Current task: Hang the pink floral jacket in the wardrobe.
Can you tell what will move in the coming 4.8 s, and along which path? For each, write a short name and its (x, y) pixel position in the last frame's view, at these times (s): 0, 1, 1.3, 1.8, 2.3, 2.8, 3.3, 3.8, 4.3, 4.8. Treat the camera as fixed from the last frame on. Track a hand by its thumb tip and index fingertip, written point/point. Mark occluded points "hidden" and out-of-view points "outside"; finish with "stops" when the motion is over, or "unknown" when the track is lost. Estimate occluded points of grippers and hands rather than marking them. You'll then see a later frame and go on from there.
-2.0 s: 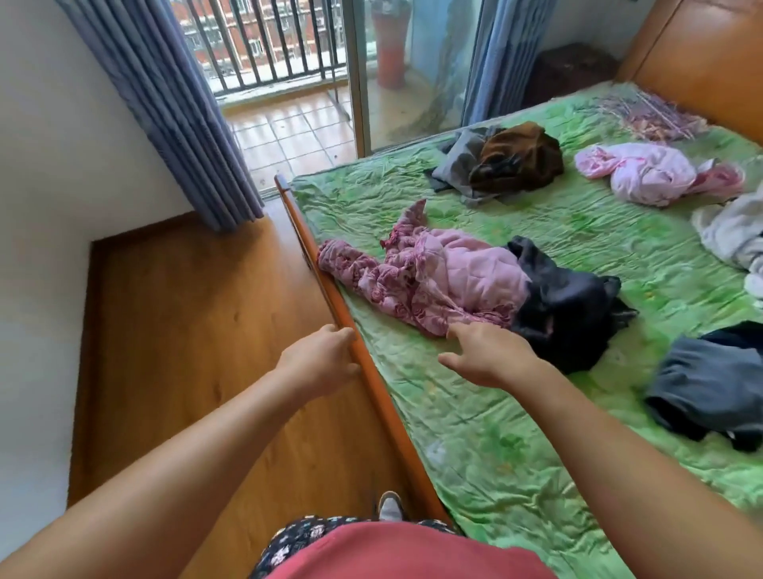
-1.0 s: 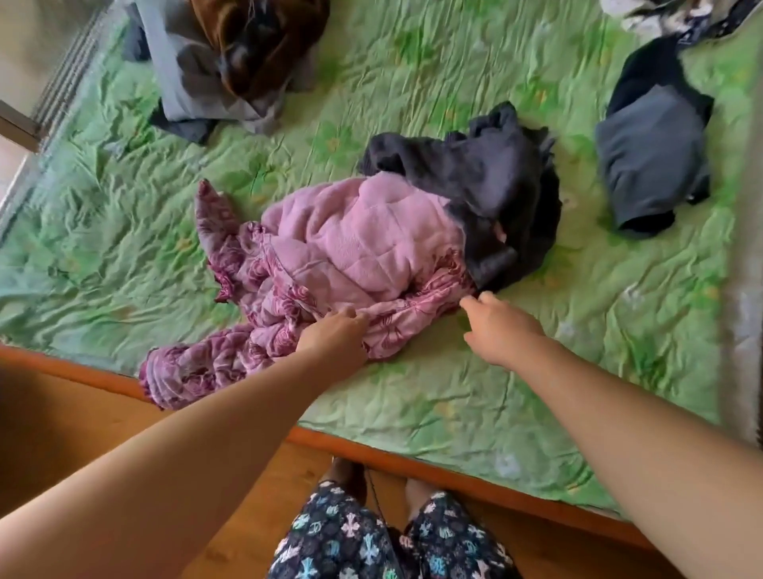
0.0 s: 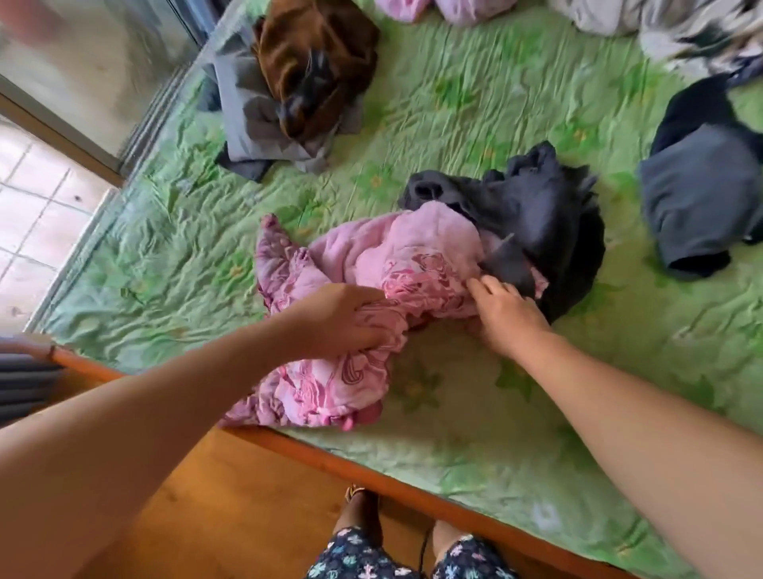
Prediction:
pink floral jacket: (376, 293) (191, 6) outside (568, 223) hidden hidden hidden hidden hidden hidden

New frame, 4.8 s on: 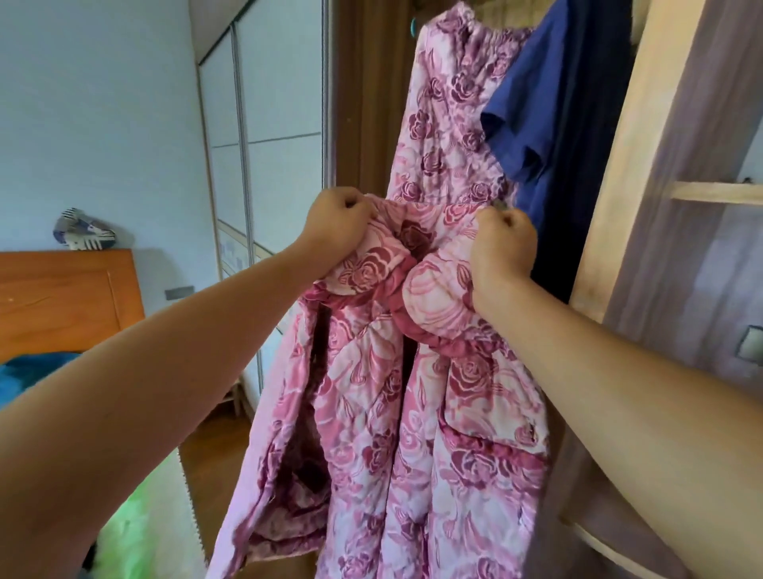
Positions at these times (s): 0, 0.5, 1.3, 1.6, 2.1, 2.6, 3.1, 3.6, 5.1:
pink floral jacket: (399, 394) (361, 204) (409, 248) (417, 296) (386, 229) stops
blue wire hanger: (414, 26) (414, 26) (414, 26) (414, 26) (414, 26) (414, 26) (426, 31) (429, 42) (414, 76)
left hand: (360, 207)/(375, 216) (417, 163)/(424, 174) (450, 250)/(454, 251) (445, 299)/(445, 301) (443, 240)/(455, 233) (428, 178)/(440, 171) (401, 53)/(401, 42) (395, 46)/(386, 40) (396, 53)/(398, 47)
right hand: (487, 211)/(483, 221) (511, 158)/(510, 177) (511, 259)/(515, 265) (479, 315)/(488, 309) (478, 242)/(493, 235) (447, 194)/(458, 184) (437, 79)/(462, 68) (469, 76)/(487, 62) (474, 91)/(485, 92)

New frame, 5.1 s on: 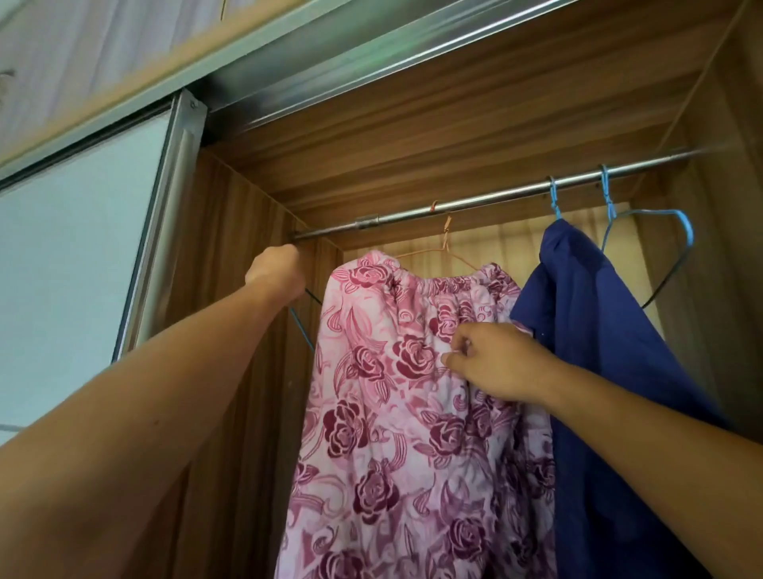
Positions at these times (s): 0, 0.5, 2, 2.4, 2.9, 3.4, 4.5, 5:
blue wire hanger: (304, 313) (252, 517) outside outside outside (558, 548) (652, 567) (616, 564)
left hand: (285, 285)/(287, 277) (261, 306)/(268, 336) outside outside (479, 506)/(473, 489) outside/(497, 563) (503, 475)/(477, 460) outside/(457, 567)
right hand: (442, 353)/(455, 354) (308, 420)/(318, 383) outside outside (493, 514)/(538, 546) (565, 495)/(577, 484) (675, 546)/(686, 531) (595, 512)/(634, 575)

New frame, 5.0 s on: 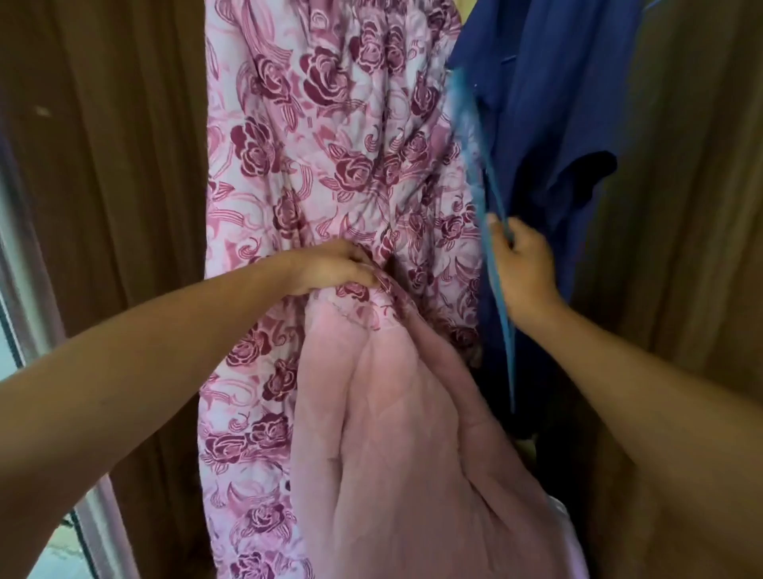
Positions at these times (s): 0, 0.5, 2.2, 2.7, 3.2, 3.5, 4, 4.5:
pink floral jacket: (411, 442) (399, 464) (427, 436) (431, 467) (419, 476) (400, 503) outside outside
blue wire hanger: (491, 245) (483, 259) hidden (428, 339) (430, 357) (418, 377) (409, 424) (449, 438)
left hand: (377, 286)/(375, 280) (367, 291)/(372, 291) (322, 284)/(314, 241) (364, 314)/(357, 284) (308, 359)/(299, 317) (297, 369)/(297, 317) (230, 351)/(229, 312) (53, 206)/(66, 141)
right hand: (487, 221)/(502, 255) (420, 226)/(417, 262) unknown

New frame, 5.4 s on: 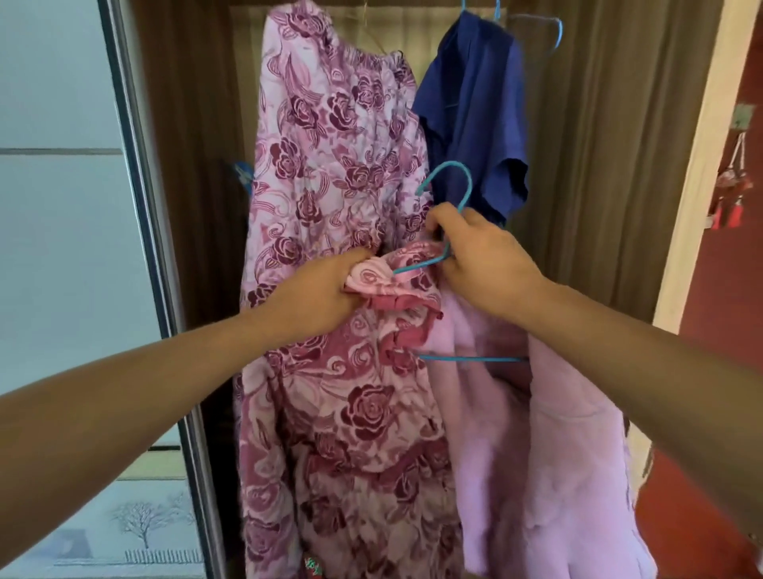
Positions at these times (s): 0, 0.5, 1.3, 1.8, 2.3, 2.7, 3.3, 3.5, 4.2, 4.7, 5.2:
pink floral jacket: (435, 430) (403, 428) (396, 378) (410, 361) (511, 374) (652, 440) (634, 318) (595, 247) (594, 122) (554, 133) (538, 159)
blue wire hanger: (441, 298) (413, 305) (375, 257) (411, 239) (496, 221) (607, 199) (584, 102) (559, 56) outside outside (507, 10)
left hand: (364, 293)/(377, 275) (330, 303)/(352, 283) (296, 276)/(325, 258) (344, 235)/(365, 207) (472, 270)/(461, 190) (566, 284)/(593, 195) (576, 177)/(568, 109) (557, 128)/(545, 78) (545, 46)/(537, 3) (532, 59)/(525, 25) (508, 119)/(507, 71)
right hand: (448, 260)/(432, 224) (490, 335)/(514, 320) (444, 270)/(460, 245) (456, 257)/(466, 231) (556, 233)/(577, 206) (688, 241)/(739, 211) (680, 107)/(697, 75) (648, 40)/(651, 18) outside outside (526, 49)/(540, 14)

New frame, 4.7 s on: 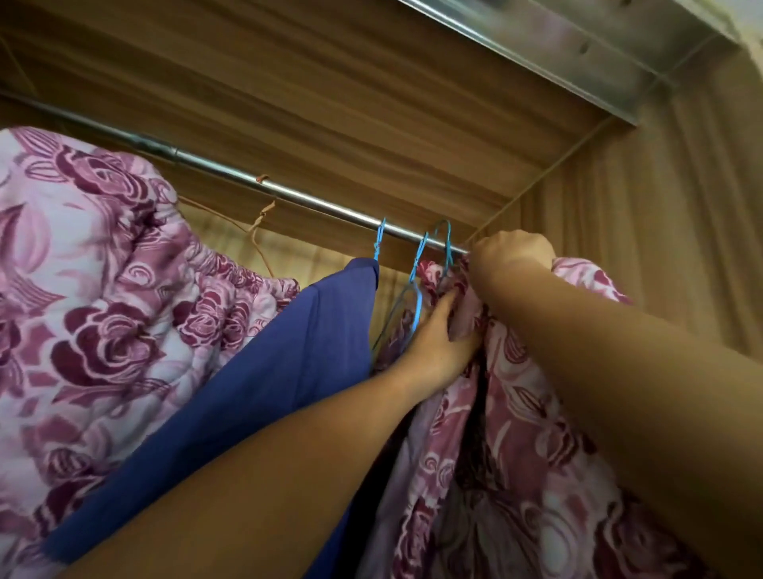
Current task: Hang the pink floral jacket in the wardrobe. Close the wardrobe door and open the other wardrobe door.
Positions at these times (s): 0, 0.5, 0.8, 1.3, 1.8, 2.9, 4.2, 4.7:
pink floral jacket: (513, 448) (497, 497) (518, 572) outside stops
blue wire hanger: (448, 257) (439, 273) (439, 273) (439, 273) (439, 273) hidden hidden hidden
left hand: (474, 335)/(461, 294) (442, 408)/(439, 340) (466, 440)/(444, 368) outside unknown
right hand: (488, 259)/(490, 255) (467, 322)/(479, 288) (510, 348)/(567, 305) outside unknown

